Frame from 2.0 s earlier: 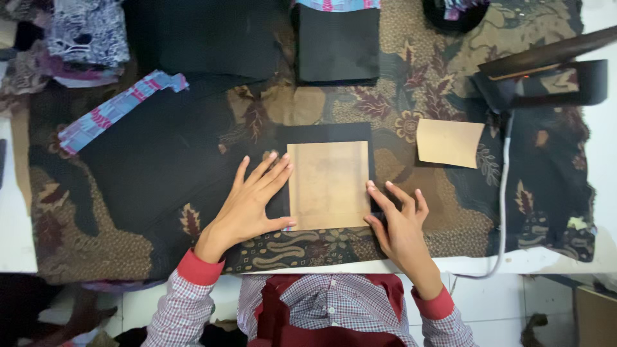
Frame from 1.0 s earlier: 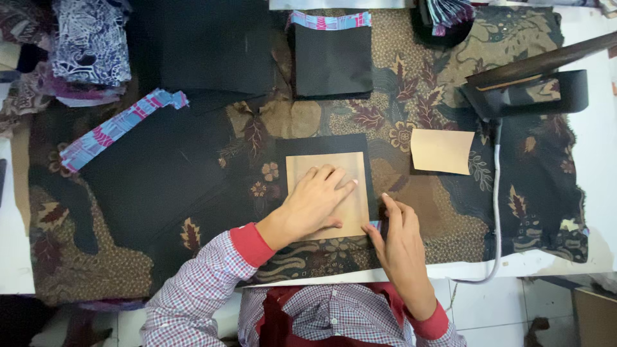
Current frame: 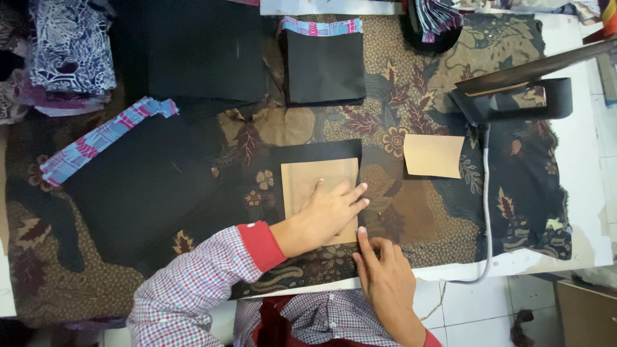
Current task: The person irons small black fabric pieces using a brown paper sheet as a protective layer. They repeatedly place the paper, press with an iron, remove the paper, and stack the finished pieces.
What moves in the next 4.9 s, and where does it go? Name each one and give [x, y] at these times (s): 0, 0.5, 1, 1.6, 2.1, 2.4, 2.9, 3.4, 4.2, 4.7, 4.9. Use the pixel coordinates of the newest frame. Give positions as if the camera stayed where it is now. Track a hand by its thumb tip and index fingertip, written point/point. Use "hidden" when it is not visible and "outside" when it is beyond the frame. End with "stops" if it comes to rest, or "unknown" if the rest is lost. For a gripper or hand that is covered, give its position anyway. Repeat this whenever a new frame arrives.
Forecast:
clothes iron with grey handle: [516, 93] [516, 93] [478, 160] [377, 250] [357, 238] [350, 222] [335, 200] [355, 244] [532, 111] [508, 120] [508, 120]
small tan paper piece: [433, 156] [433, 156] [433, 156] [433, 156] [433, 156] [433, 156] [433, 156] [433, 156] [433, 156] [431, 153] [415, 167]
left hand: [338, 230]/[364, 200] [336, 232]/[360, 199] [336, 231]/[358, 199] [334, 232]/[354, 200] [329, 231]/[345, 204] [319, 226]/[330, 197] [322, 227]/[331, 189] [325, 230]/[350, 168] [320, 232]/[349, 180] stops
right hand: [357, 254]/[361, 229] [494, 143]/[543, 126] [496, 155]/[519, 162] [400, 233]/[414, 236] [382, 216]/[407, 222] [379, 197]/[403, 203] [367, 174]/[395, 176] [377, 214]/[402, 216] [533, 122]/[555, 111] [428, 175]/[422, 148] [426, 198]/[407, 164]

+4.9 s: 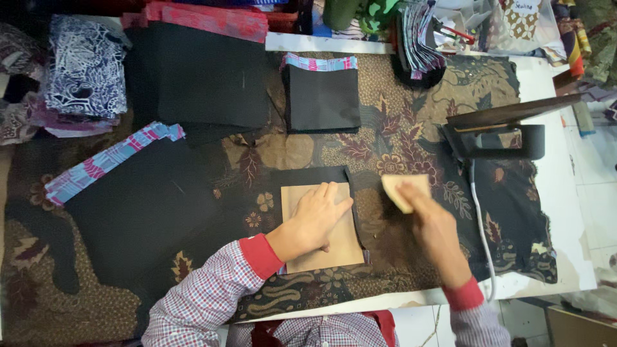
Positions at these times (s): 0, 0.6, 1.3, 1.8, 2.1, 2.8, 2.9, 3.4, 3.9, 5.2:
clothes iron with grey handle: [499, 132] [499, 132] [499, 132] [499, 132] [499, 132] [499, 132] [499, 132] [499, 132] [499, 132] outside
small tan paper piece: [407, 191] [350, 181] [394, 158] stops
black fabric piece with blue-pink trim: [310, 176] [310, 176] [310, 176] [310, 176] [310, 176] [288, 179] [290, 178] [294, 176] [297, 177] [301, 174]
left hand: [324, 251]/[350, 201] [321, 251]/[322, 195] [280, 250]/[284, 223] [233, 255]/[230, 238] [253, 268]/[232, 249] [260, 276]/[252, 231] [262, 272]/[254, 228] [269, 267]/[266, 214] [268, 265]/[272, 209] [267, 265]/[271, 210]
right hand: [420, 219]/[400, 187] [361, 200]/[336, 181] [357, 200]/[357, 173] [279, 267]/[265, 215] [277, 265]/[265, 212] [273, 267]/[264, 213] [275, 263]/[269, 213] [283, 253]/[278, 209] [365, 198]/[395, 174] [312, 326]/[332, 304]

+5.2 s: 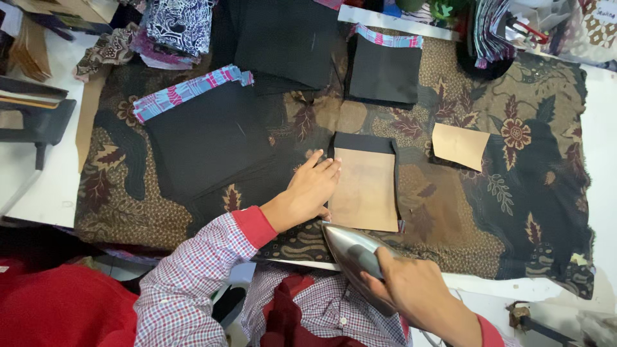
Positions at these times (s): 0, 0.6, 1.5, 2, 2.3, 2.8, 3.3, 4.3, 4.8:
clothes iron with grey handle: [366, 266] [353, 248] [348, 211] [346, 199] [347, 196] [347, 171] [353, 175] [563, 145] [563, 145]
small tan paper piece: [459, 147] [459, 147] [459, 147] [459, 147] [459, 147] [459, 147] [459, 147] [459, 147] [373, 131]
left hand: [323, 219]/[337, 169] [326, 196]/[332, 179] [341, 162]/[341, 165] [338, 143]/[335, 147] [341, 137]/[343, 135] [360, 99]/[363, 95] [316, 208]/[325, 203] [361, 204]/[348, 180] [362, 202]/[358, 192]
right hand: [364, 276]/[385, 262] [349, 260]/[370, 248] [347, 213]/[367, 212] [347, 201]/[367, 199] [346, 194]/[367, 194] [347, 160]/[368, 159] [350, 155]/[371, 154] [501, 185]/[508, 181] [391, 151]/[365, 134]

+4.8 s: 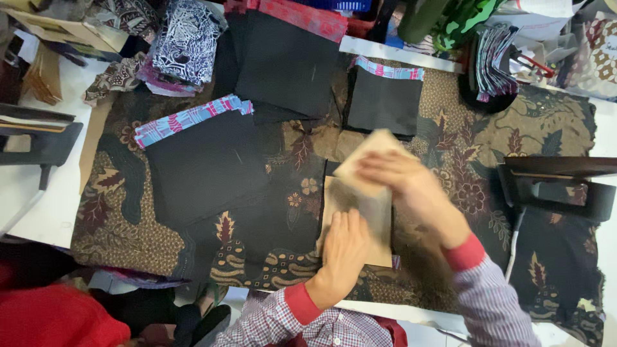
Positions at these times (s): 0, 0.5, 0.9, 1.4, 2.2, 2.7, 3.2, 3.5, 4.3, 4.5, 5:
clothes iron with grey handle: [559, 186] [559, 186] [559, 186] [559, 186] [559, 186] [559, 186] [559, 186] [559, 186] [559, 186] [581, 180] [450, 217]
small tan paper piece: [371, 162] [338, 199] [340, 170] [462, 162] [481, 169] stops
left hand: [358, 234]/[354, 222] [370, 247]/[366, 234] [370, 238]/[366, 229] [377, 214]/[380, 214] [393, 210]/[405, 198] [393, 210]/[403, 196] [392, 212]/[404, 193] [391, 213]/[401, 192] [390, 218]/[402, 201] [392, 219]/[401, 206] [389, 224]/[398, 210]
right hand: [387, 187]/[360, 170] [347, 219]/[327, 212] [347, 182]/[327, 171] [460, 179]/[473, 146] [404, 176]/[407, 163] [411, 181]/[415, 172] [411, 188]/[414, 169] [409, 190]/[410, 176] [555, 210]/[608, 220] [582, 187]/[608, 182] [428, 202]/[458, 197]

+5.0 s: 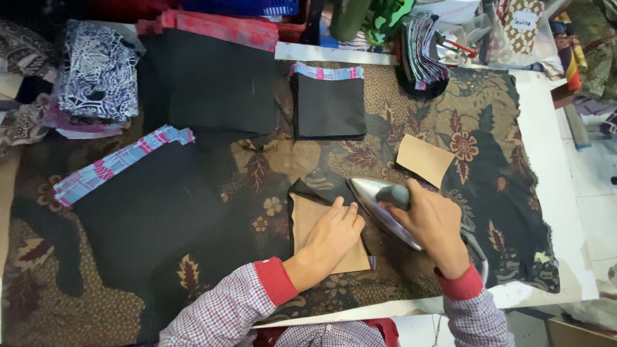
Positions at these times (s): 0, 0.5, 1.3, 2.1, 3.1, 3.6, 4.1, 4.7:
clothes iron with grey handle: [405, 212] [401, 210] [401, 210] [401, 210] [401, 210] [391, 202] [343, 180] [338, 189]
black fabric piece with blue-pink trim: [323, 193] [316, 194] [303, 190] [310, 191] [313, 191] [310, 197] stops
left hand: [351, 232]/[356, 216] [283, 203]/[285, 194] [277, 209]/[279, 196] [280, 217]/[278, 201] [282, 218]/[276, 196] [284, 218]/[281, 199] [284, 218]/[279, 204] [268, 209]/[278, 194]
right hand: [382, 204]/[407, 194] [358, 205]/[368, 175] [303, 205]/[298, 184] [276, 187]/[290, 181] [290, 206]/[280, 192] [366, 197]/[395, 176] [319, 185]/[349, 173] [314, 202]/[337, 183]

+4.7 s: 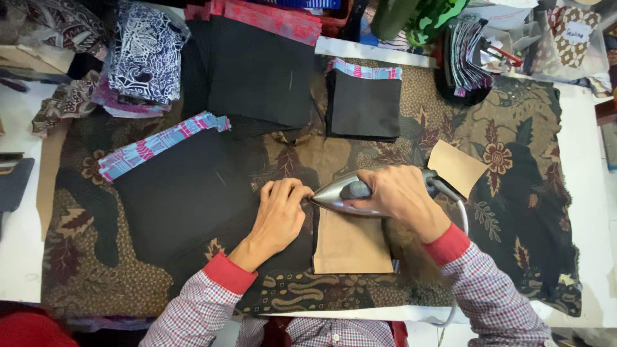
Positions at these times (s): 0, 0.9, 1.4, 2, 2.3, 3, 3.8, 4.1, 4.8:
clothes iron with grey handle: [369, 193] [556, 181] [541, 175] stops
large square brown paper sheet: [352, 239] [352, 239] [352, 239] [352, 239] [352, 239] [352, 239] [334, 230] [344, 234] [446, 186]
small tan paper piece: [457, 168] [457, 168] [456, 166] [360, 198] [361, 214] [356, 202] [413, 189] [413, 189] hidden
left hand: [298, 207]/[309, 193] [314, 220]/[314, 203] [315, 220]/[315, 202] [308, 221]/[307, 201] [308, 222]/[306, 204] [298, 226]/[298, 195] [296, 218]/[297, 198] [294, 216]/[295, 198] [296, 281]/[297, 275]
right hand: [345, 204]/[369, 187] [579, 191]/[575, 185] [437, 194]/[456, 166] [356, 220]/[343, 192] [366, 230]/[345, 210] [343, 234]/[325, 215] [339, 234]/[324, 217] [348, 229]/[335, 210] [426, 258]/[423, 249]

